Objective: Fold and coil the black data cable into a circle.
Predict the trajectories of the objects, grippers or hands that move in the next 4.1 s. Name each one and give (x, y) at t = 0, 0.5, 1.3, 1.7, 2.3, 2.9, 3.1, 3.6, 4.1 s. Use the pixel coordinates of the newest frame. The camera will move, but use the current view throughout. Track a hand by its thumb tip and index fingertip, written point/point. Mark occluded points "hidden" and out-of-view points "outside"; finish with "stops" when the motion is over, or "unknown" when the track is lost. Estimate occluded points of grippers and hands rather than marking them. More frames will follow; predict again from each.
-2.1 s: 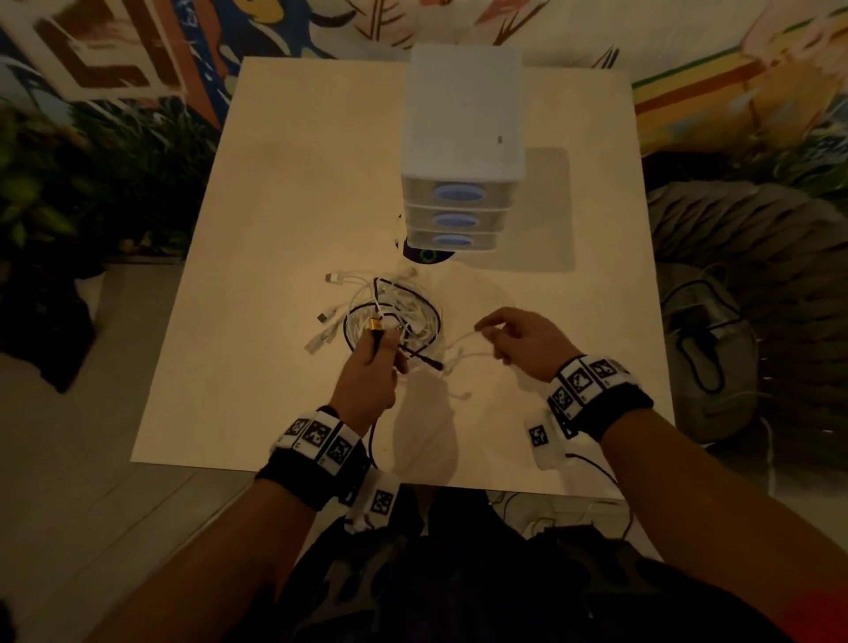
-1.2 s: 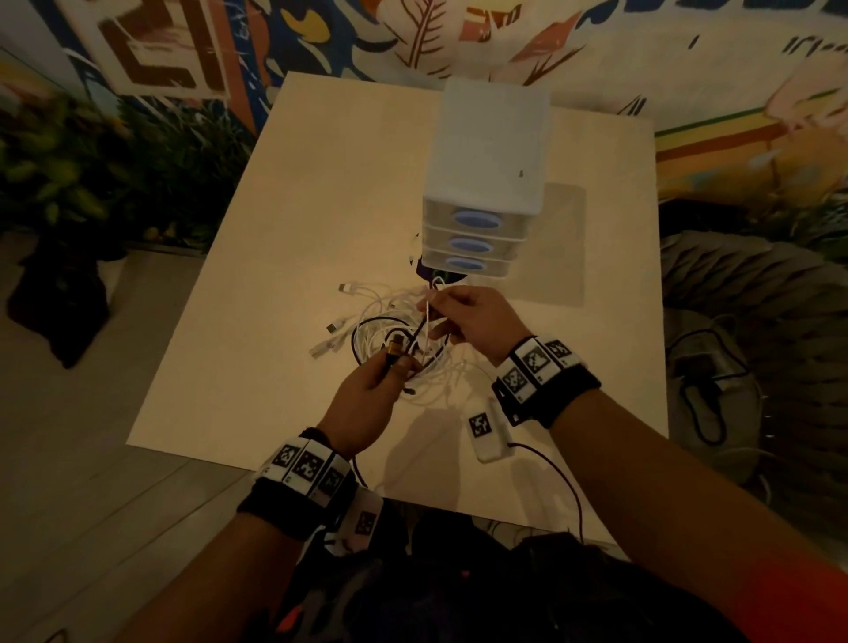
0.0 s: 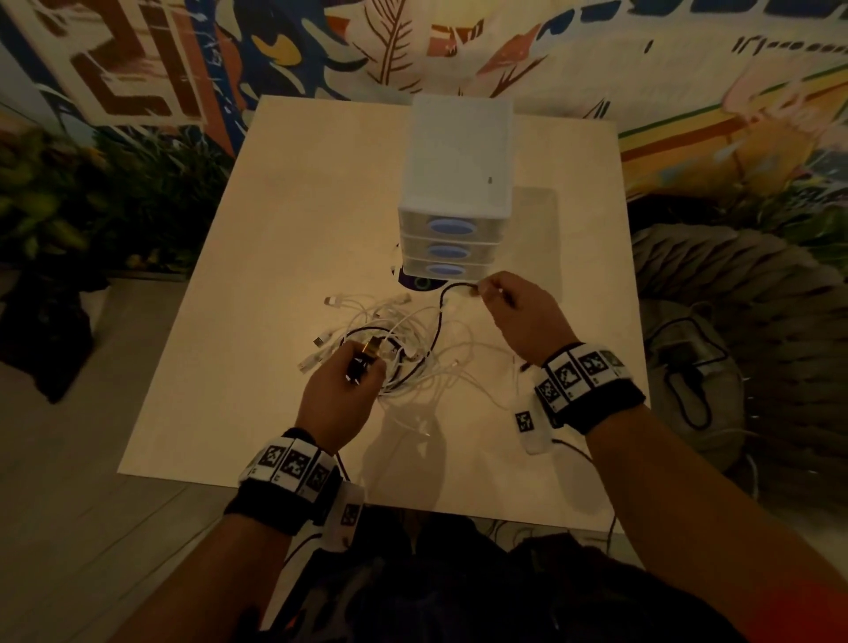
black data cable: (436, 334) (435, 334) (442, 330) (455, 320) (466, 314) (428, 357) (427, 358) (443, 326) (429, 366)
black cable with gold plug: (359, 363) (394, 340) (407, 340) (432, 322) (441, 322) (434, 306) (427, 310) (432, 328) (410, 325)
left hand: (380, 358)/(379, 361) (410, 341)/(413, 343) (410, 341)/(422, 340) (443, 319)/(452, 319) (456, 331)/(462, 318) (458, 312)/(448, 332) (455, 319)/(450, 325) (449, 330)/(453, 338) (423, 327)/(436, 327)
right hand: (485, 283)/(477, 293) (472, 283)/(471, 286) (497, 282)/(490, 291) (498, 272)/(492, 281) (489, 281)/(484, 290) (448, 345)/(444, 303) (446, 339)/(436, 308) (458, 321)/(446, 308) (438, 323)/(434, 316)

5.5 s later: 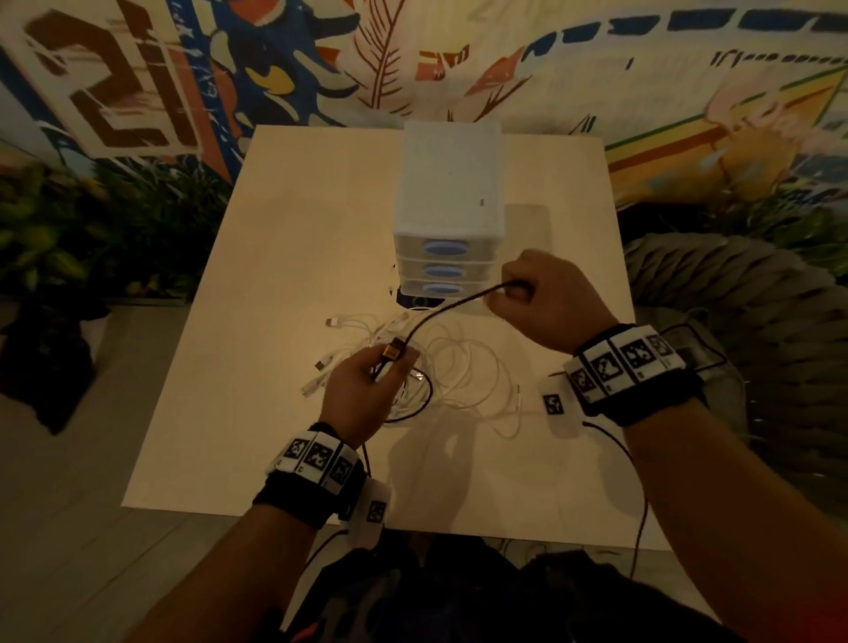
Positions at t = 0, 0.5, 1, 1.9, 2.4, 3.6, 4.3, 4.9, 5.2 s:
black data cable: (435, 313) (461, 341) (470, 318) (405, 314) (383, 298) (498, 260) (498, 229) (514, 188) (499, 221)
black cable with gold plug: (391, 354) (411, 340) (376, 386) (351, 333) (352, 350) (360, 360) (369, 348) (386, 357) (368, 331)
left hand: (410, 352)/(415, 352) (439, 348)/(441, 339) (409, 396)/(402, 378) (366, 323)/(387, 321) (375, 343)/(376, 333) (376, 363)/(375, 358) (384, 345)/(384, 325) (405, 353)/(407, 343) (379, 321)/(401, 324)
right hand: (486, 298)/(522, 306) (430, 390)/(432, 391) (450, 342)/(444, 351) (385, 381)/(383, 349) (389, 305)/(383, 313) (496, 259)/(506, 283) (495, 242)/(497, 262) (517, 186)/(505, 214) (489, 226)/(484, 247)

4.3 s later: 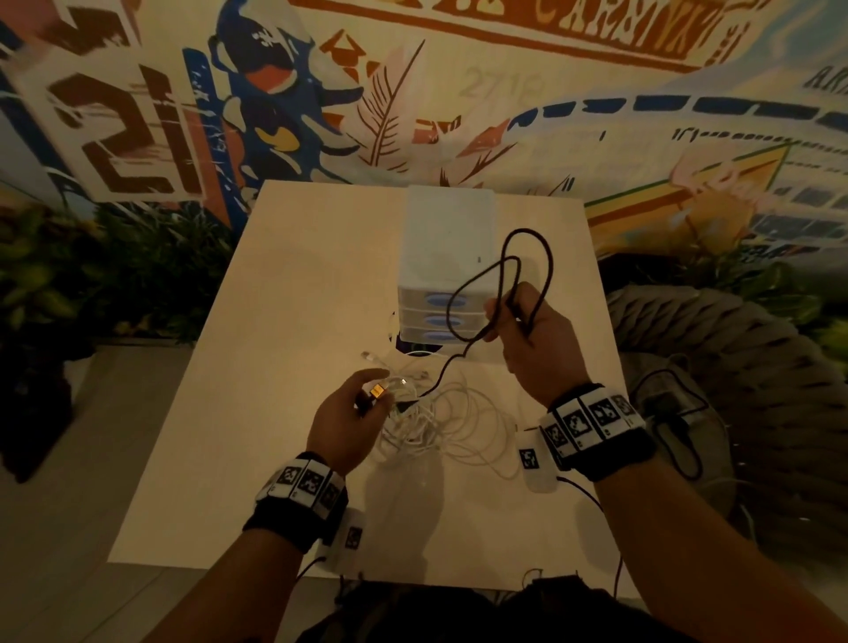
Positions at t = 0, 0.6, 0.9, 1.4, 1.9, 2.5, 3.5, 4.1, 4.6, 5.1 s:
black data cable: (498, 289) (516, 260) (503, 286) (494, 284) (425, 315) (487, 368) (461, 476) (490, 502) (505, 432) (498, 424)
black cable with gold plug: (374, 395) (389, 404) (375, 379) (423, 385) (371, 454) (385, 504) (404, 507) (404, 496) (369, 505) (382, 537)
left hand: (388, 392)/(388, 373) (407, 400)/(409, 390) (386, 371)/(406, 373) (452, 370)/(459, 391) (359, 326)/(384, 342) (420, 396)/(416, 447) (416, 347)/(445, 373) (380, 334)/(406, 346) (292, 309)/(319, 318) (404, 341)/(429, 350)
right hand: (496, 301)/(498, 318) (520, 261)/(507, 279) (494, 291)/(489, 307) (488, 306)/(480, 322) (607, 295)/(589, 309) (607, 342)/(600, 351) (451, 422)/(430, 428) (471, 439)/(474, 472) (574, 450)/(584, 467) (553, 408)/(562, 432)

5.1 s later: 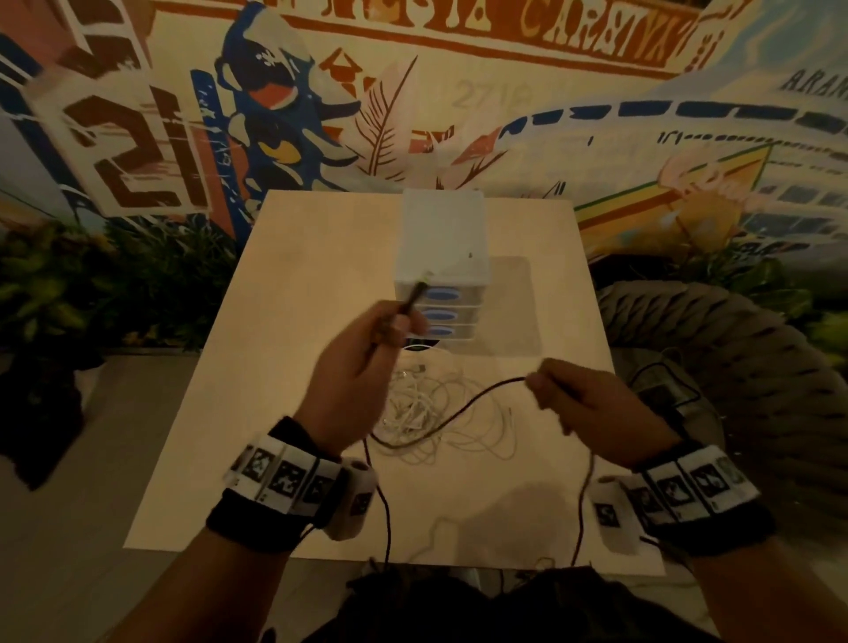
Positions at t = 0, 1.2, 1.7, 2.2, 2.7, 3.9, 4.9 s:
black data cable: (484, 394) (461, 369) (522, 492) (453, 516) (452, 468) (396, 515) (382, 466)
black cable with gold plug: (379, 493) (330, 468) (418, 437) (364, 489) (377, 486) (366, 499) (369, 450)
left hand: (397, 319)/(420, 328) (303, 302)/(321, 321) (441, 440)/(447, 455) (393, 343)/(417, 362) (402, 346)/(423, 334) (352, 316)/(379, 358) (283, 283)/(310, 309)
right hand: (535, 379)/(544, 404) (624, 419)/(628, 450) (585, 320)/(564, 313) (467, 351)/(471, 326) (436, 369)/(432, 360) (506, 571)/(500, 562) (457, 539)/(484, 582)

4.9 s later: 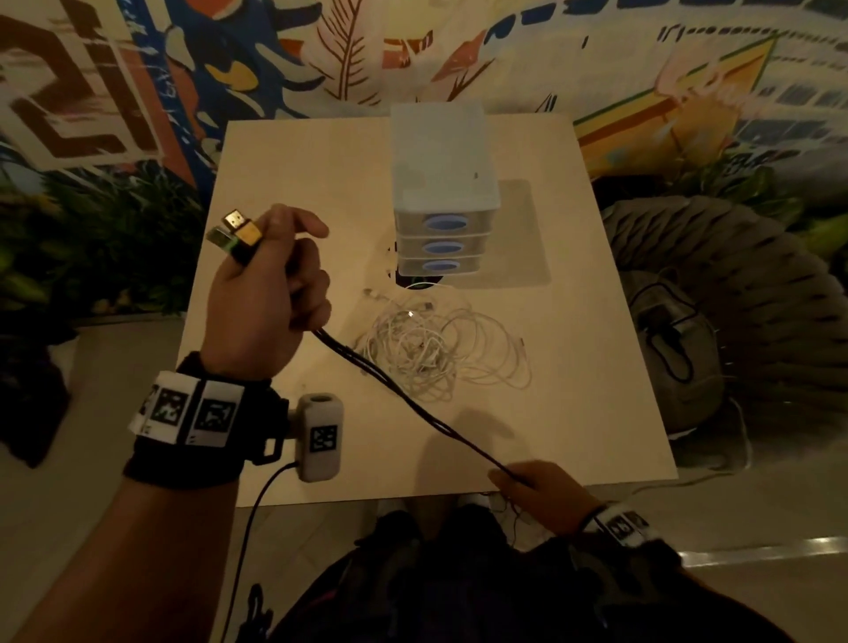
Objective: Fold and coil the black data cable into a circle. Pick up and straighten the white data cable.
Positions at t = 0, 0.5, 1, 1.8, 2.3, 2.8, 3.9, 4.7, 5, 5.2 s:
black data cable: (413, 406) (453, 413) (417, 447) (344, 393) (358, 396) (372, 397) (366, 397) (359, 412) (365, 411) (368, 415)
black cable with gold plug: (398, 391) (435, 401) (405, 429) (339, 383) (354, 387) (370, 387) (364, 387) (356, 402) (363, 401) (366, 404)
tangle of white data cables: (427, 346) (427, 346) (427, 346) (389, 339) (383, 307) (408, 314) (398, 318) (407, 320) (414, 317) (418, 318)
left hand: (283, 210)/(321, 239) (323, 189)/(363, 225) (329, 264)/(357, 291) (333, 268)/(353, 292) (363, 268)/(372, 263) (354, 255)/(373, 263) (335, 253)/(358, 258) (320, 262)/(338, 270) (332, 265)/(349, 271) (342, 273)/(358, 279)
right hand: (489, 468)/(517, 503) (559, 499)/(570, 513) (570, 468)/(594, 477) (377, 296)/(390, 292) (374, 278)/(384, 274) (427, 306)/(425, 301) (387, 330)/(394, 324) (409, 333)/(416, 324) (425, 325)/(436, 327) (433, 324)/(445, 325)

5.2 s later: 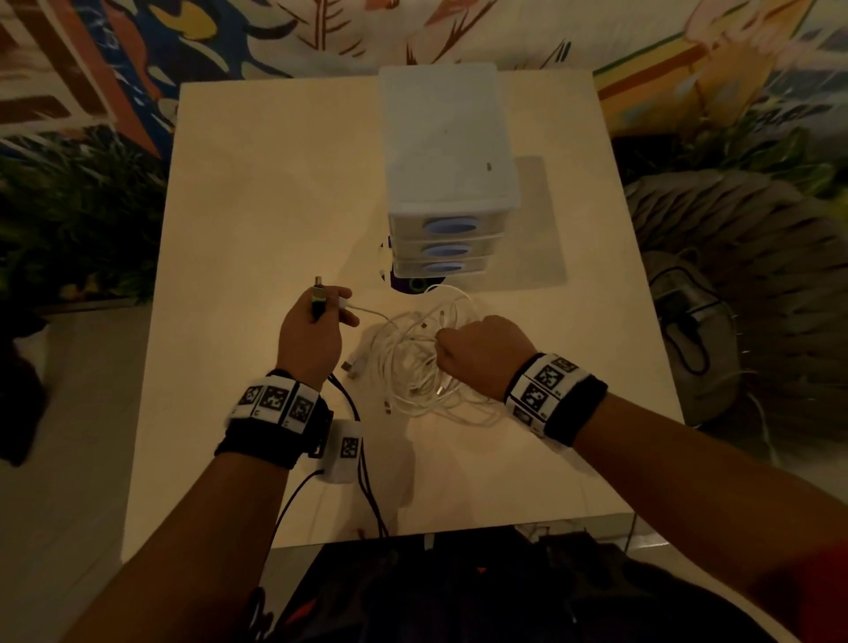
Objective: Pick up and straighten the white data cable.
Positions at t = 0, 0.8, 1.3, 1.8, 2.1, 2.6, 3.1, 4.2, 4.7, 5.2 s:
black data cable: (364, 457) (418, 372) (415, 361) (413, 368) (377, 455) (441, 373) (452, 374) (510, 383) (472, 385) (468, 371)
black cable with gold plug: (362, 444) (419, 346) (423, 343) (416, 343) (400, 345) (444, 352) (457, 361) (515, 373) (466, 362) (477, 364)
tangle of white data cables: (421, 361) (454, 357) (458, 359) (462, 371) (464, 361) (492, 365) (490, 362) (458, 352) (494, 364) (478, 356)
left hand: (327, 290)/(346, 294) (444, 363)/(434, 331) (428, 358)/(429, 342) (424, 364)/(423, 338) (407, 347)/(421, 338) (480, 367)/(470, 337) (460, 370)/(456, 368) (509, 380)/(526, 365) (495, 379)/(481, 355) (489, 358)/(489, 360)
right hand: (437, 347)/(451, 346) (460, 329)/(476, 364) (460, 334)/(461, 335) (465, 301)/(465, 313) (508, 270)/(500, 284) (531, 263)/(524, 273) (637, 278)/(626, 290) (532, 351)/(533, 371) (566, 333)/(559, 353) (556, 368)/(546, 378)

